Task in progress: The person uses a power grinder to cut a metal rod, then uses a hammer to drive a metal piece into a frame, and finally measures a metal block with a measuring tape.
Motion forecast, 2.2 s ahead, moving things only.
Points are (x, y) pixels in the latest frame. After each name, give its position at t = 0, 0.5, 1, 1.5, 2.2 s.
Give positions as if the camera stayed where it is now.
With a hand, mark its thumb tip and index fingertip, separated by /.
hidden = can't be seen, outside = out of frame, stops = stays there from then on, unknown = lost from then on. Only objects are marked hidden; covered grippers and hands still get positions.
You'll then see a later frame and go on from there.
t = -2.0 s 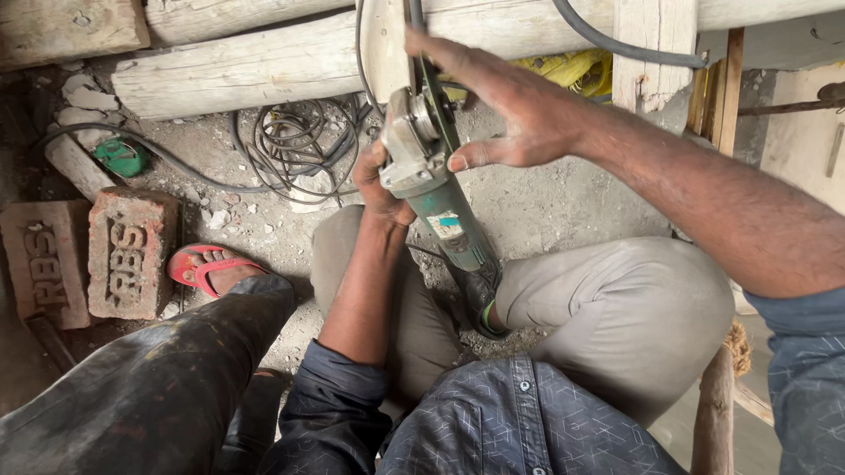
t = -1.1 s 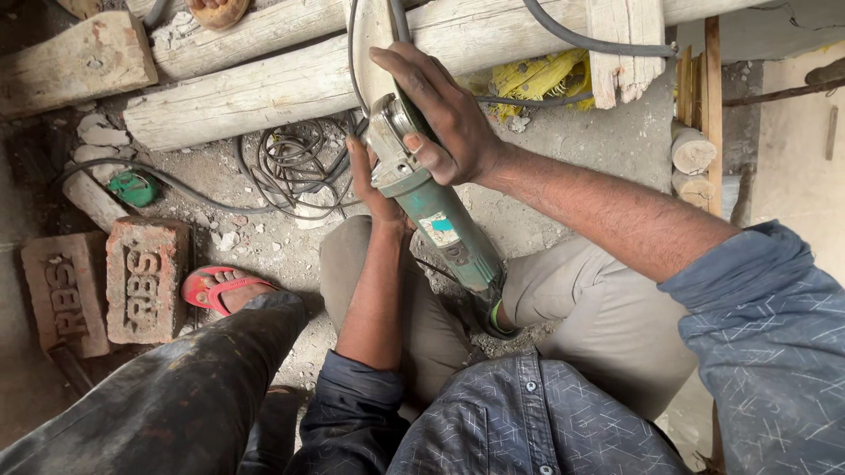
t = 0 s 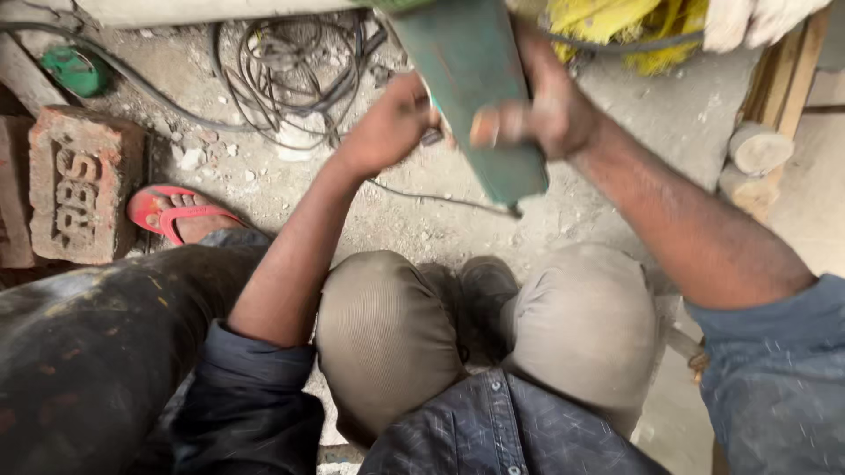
green angle grinder: (465, 73) (458, 124) (501, 179) (537, 179) (560, 170)
left hand: (435, 97)/(445, 102) (487, 239)/(483, 197) (492, 293)/(487, 254) (499, 275)/(514, 232) (504, 215)/(509, 187)
right hand: (475, 136)/(445, 43) (451, 151)/(447, 98) (492, 198)/(496, 171) (526, 178)/(529, 174) (556, 170)/(541, 174)

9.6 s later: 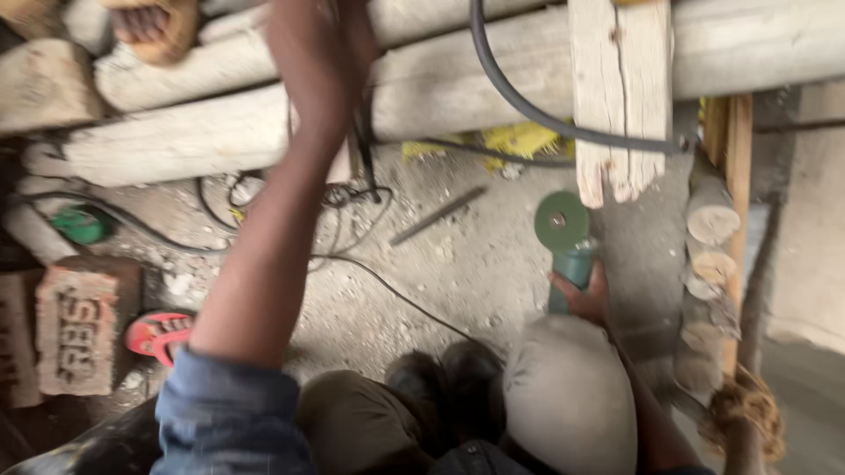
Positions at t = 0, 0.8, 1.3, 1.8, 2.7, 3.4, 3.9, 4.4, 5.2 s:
green angle grinder: (569, 261) (547, 264) (556, 264) (547, 266) (530, 272) stops
dark metal rod: (437, 215) (438, 207) (448, 241) (449, 241) (443, 251) stops
right hand: (552, 279)/(572, 265) (530, 283)/(558, 251) (538, 284)/(566, 254) (531, 287)/(559, 250) (520, 296)/(549, 253) stops

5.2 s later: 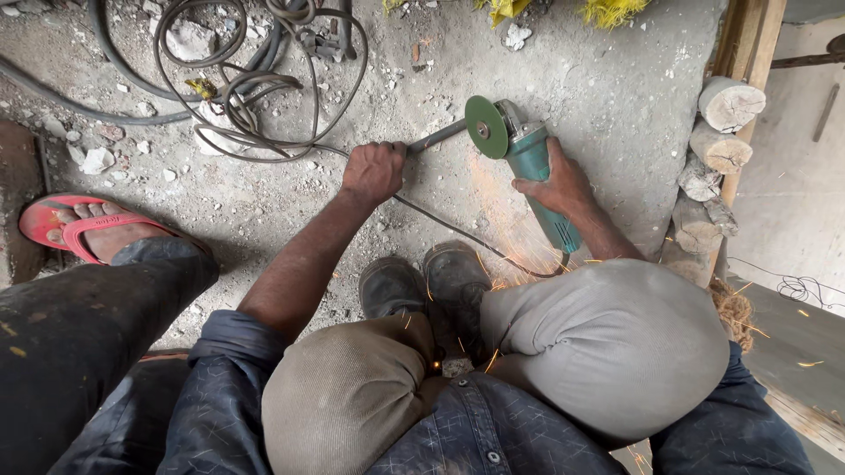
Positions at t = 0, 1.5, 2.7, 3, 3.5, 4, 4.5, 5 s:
green angle grinder: (527, 161) (522, 153) (541, 150) (535, 146) (527, 151) (530, 146) stops
dark metal rod: (425, 141) (421, 139) (434, 137) (447, 122) (442, 128) (447, 121) stops
left hand: (394, 160)/(390, 149) (391, 162)/(387, 150) (396, 135)/(395, 119) (427, 134)/(425, 125) (423, 139)/(425, 130) (428, 135)/(433, 122) stops

